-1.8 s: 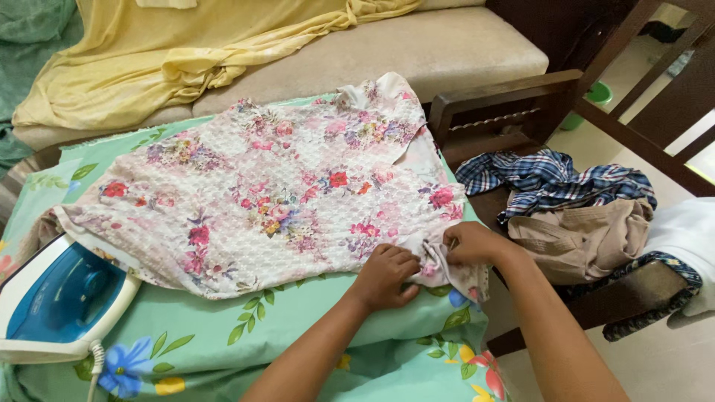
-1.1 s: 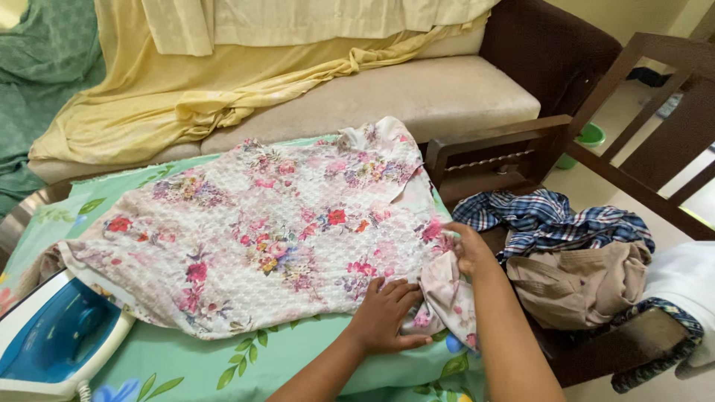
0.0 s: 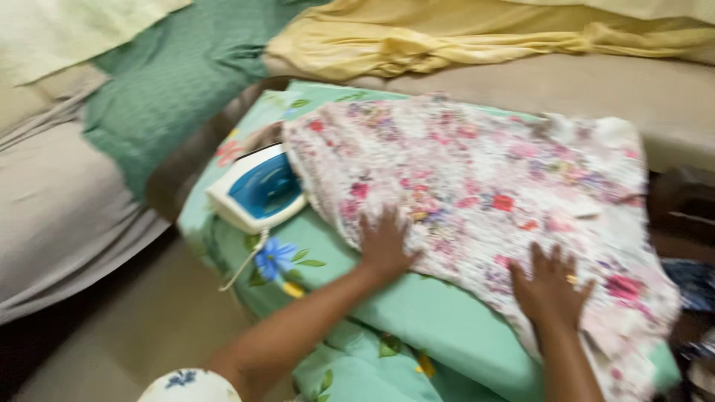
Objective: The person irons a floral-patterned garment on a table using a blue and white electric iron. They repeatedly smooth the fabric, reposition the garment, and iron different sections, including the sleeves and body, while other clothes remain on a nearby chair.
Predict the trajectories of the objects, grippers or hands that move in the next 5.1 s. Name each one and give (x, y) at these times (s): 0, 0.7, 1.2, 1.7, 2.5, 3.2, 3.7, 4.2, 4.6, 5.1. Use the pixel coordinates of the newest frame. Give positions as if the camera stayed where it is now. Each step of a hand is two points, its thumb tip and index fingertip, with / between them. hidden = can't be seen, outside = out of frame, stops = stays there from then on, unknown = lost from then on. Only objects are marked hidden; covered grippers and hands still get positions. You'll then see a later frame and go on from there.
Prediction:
blue and white electric iron: (260, 188) (247, 184) (209, 240) (428, 246) (466, 219) (472, 232) (490, 229) (457, 220) stops
left hand: (420, 251)/(405, 214) (302, 196)/(288, 189) (219, 212)/(196, 230) (425, 220)/(432, 188) (477, 190)/(477, 162) (472, 202)/(494, 183) (476, 212)/(474, 166) (437, 200)/(443, 188) (445, 218)/(447, 199) (452, 220)/(453, 200)
right hand: (510, 263)/(538, 242) (520, 265)/(544, 245) (513, 268)/(539, 248) (508, 270)/(534, 251) (512, 269)/(539, 251) (514, 269)/(539, 250) (514, 268)/(540, 251) (455, 234)/(485, 217) (444, 234)/(475, 215) (444, 235)/(473, 216)

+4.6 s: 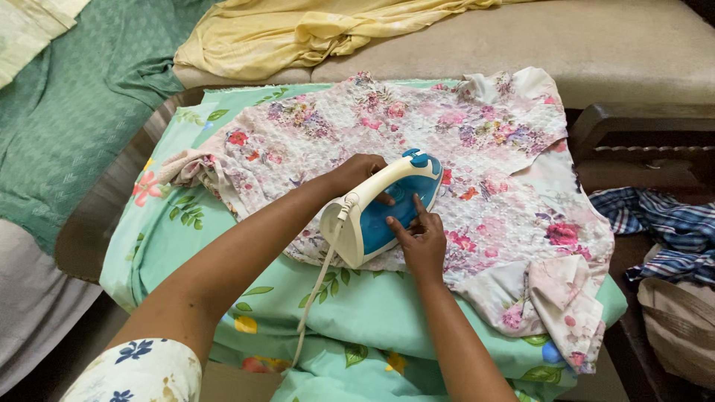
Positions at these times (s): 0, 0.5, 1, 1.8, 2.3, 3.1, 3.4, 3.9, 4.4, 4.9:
blue and white electric iron: (383, 209) (382, 209) (379, 212) (425, 175) (409, 230) (442, 236) (469, 214) (466, 249) (536, 228) (398, 256)
left hand: (387, 204)/(386, 184) (394, 205)/(392, 184) (384, 178)/(379, 162) (447, 156)/(434, 132) (431, 207)/(415, 190) (466, 215)/(450, 194) (494, 193)/(476, 175) (491, 227)/(477, 204) (564, 212)/(548, 188) (425, 230)/(405, 211)
right hand: (388, 222)/(415, 196) (388, 222)/(414, 197) (385, 224)/(413, 198) (463, 245)/(487, 218) (474, 255)/(497, 223) (504, 270)/(531, 235) (507, 277)/(536, 242) (521, 268)/(547, 244) (539, 254)/(626, 238) (507, 284)/(528, 254)

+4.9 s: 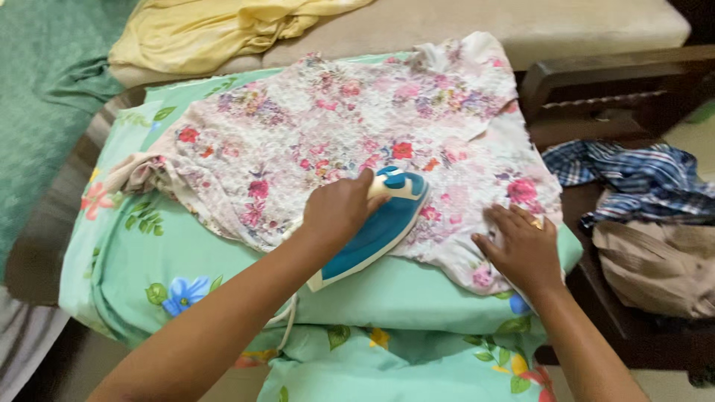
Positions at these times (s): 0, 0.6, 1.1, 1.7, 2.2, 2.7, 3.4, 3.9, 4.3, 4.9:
blue and white electric iron: (369, 227) (409, 161) (361, 201) (329, 210) (311, 153) (296, 237) (345, 137) (350, 206) (381, 134) (392, 180)
left hand: (391, 198)/(370, 183) (426, 132)/(414, 129) (378, 167)/(358, 162) (337, 167)/(325, 162) (316, 117)/(304, 114) (302, 197)/(284, 194) (355, 104)/(337, 94) (361, 175)/(341, 165) (394, 105)/(378, 95) (406, 152)/(387, 139)
right hand: (474, 238)/(491, 208) (477, 217)/(492, 209) (436, 211)/(444, 191) (429, 216)/(444, 195) (367, 226)/(379, 194) (367, 230)/(380, 198) (372, 224)/(385, 194) (416, 214)/(434, 183) (421, 210)/(441, 181) (444, 216)/(457, 184)

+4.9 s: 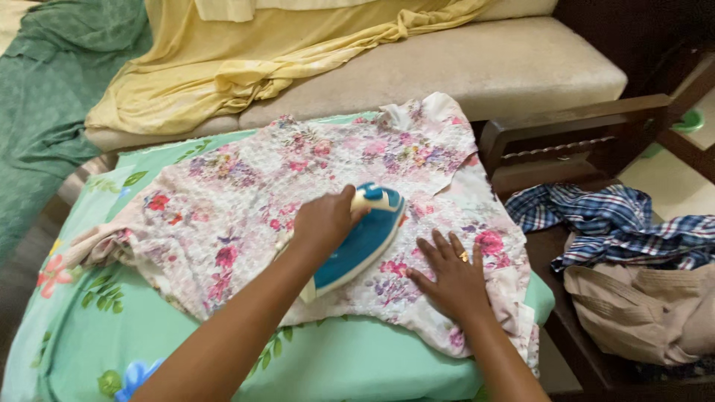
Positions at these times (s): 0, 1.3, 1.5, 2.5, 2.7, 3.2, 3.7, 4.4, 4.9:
blue and white electric iron: (354, 239) (400, 187) (390, 210) (390, 242) (394, 258) (427, 238) (433, 256) (451, 254) (435, 260)
white and pink floral garment: (335, 207) (335, 207) (335, 207) (335, 207) (335, 207) (325, 218) (327, 217) (335, 209) (335, 215)
left hand: (367, 211)/(349, 198) (416, 161)/(399, 149) (406, 181)/(387, 172) (406, 222)/(392, 205) (409, 238)/(395, 219) (448, 217)/(430, 199) (451, 239)/(432, 221) (470, 240)/(452, 219) (450, 244)/(434, 222)
right hand: (409, 274)/(421, 239) (411, 272)/(424, 239) (415, 270)/(429, 241) (443, 275)/(465, 252) (447, 274)/(468, 253) (511, 250)/(530, 248) (514, 239)/(527, 243) (527, 231)/(536, 232) (540, 236)/(547, 233)

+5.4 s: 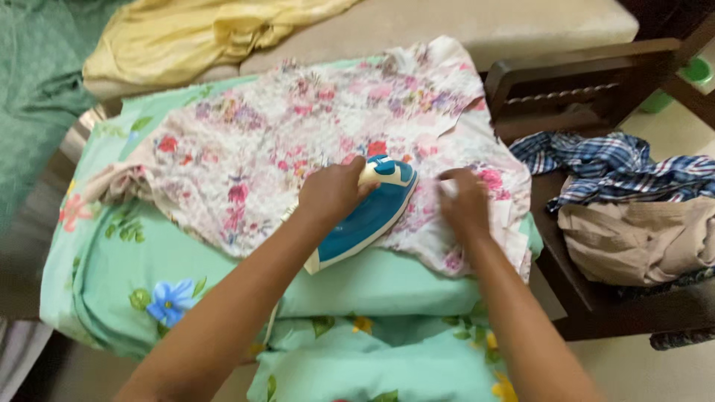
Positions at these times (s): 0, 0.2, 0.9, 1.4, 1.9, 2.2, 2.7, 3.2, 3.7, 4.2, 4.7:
blue and white electric iron: (360, 212) (348, 223) (357, 230) (316, 161) (292, 243) (276, 180) (270, 222) (278, 148) (288, 204) (309, 126) (320, 177)
left hand: (378, 186)/(357, 173) (364, 199)/(345, 184) (373, 206)/(358, 191) (323, 126)/(305, 121) (297, 205)/(275, 200) (278, 145)/(260, 143) (271, 183)/(251, 182) (280, 114)/(264, 112) (294, 170)/(275, 162) (317, 95)/(303, 82) (330, 146)/(313, 137)
right hand: (447, 187)/(451, 173) (423, 196)/(425, 179) (441, 199)/(442, 177) (426, 195)/(430, 181) (376, 215)/(404, 189) (330, 224)/(345, 187) (332, 227)/(346, 189) (334, 224)/(348, 187) (339, 214)/(357, 184) (344, 204)/(360, 168) (380, 206)/(395, 166)

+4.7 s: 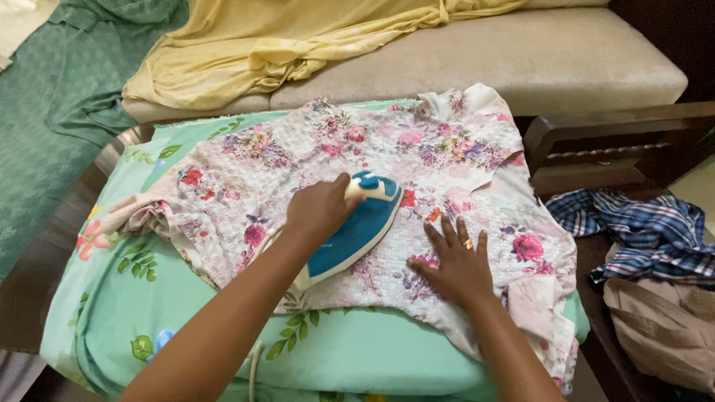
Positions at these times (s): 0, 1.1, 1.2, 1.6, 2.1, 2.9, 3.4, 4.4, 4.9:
blue and white electric iron: (349, 229) (408, 199) (414, 183) (428, 207) (437, 221) (440, 240) (459, 265) (491, 254) (451, 264)
left hand: (362, 199)/(345, 187) (425, 170)/(408, 158) (433, 155)/(415, 144) (445, 183)/(431, 168) (462, 194)/(443, 180) (465, 215)/(446, 197) (482, 239)/(465, 214) (518, 233)/(497, 212) (477, 244)/(456, 222)
right hand: (409, 264)/(428, 222) (415, 257)/(458, 216) (416, 256)/(458, 216) (505, 232)/(531, 215) (534, 240)/(545, 221) (546, 244)/(554, 226) (529, 274)/(539, 256) (546, 272)/(584, 264) (550, 275)/(572, 265)

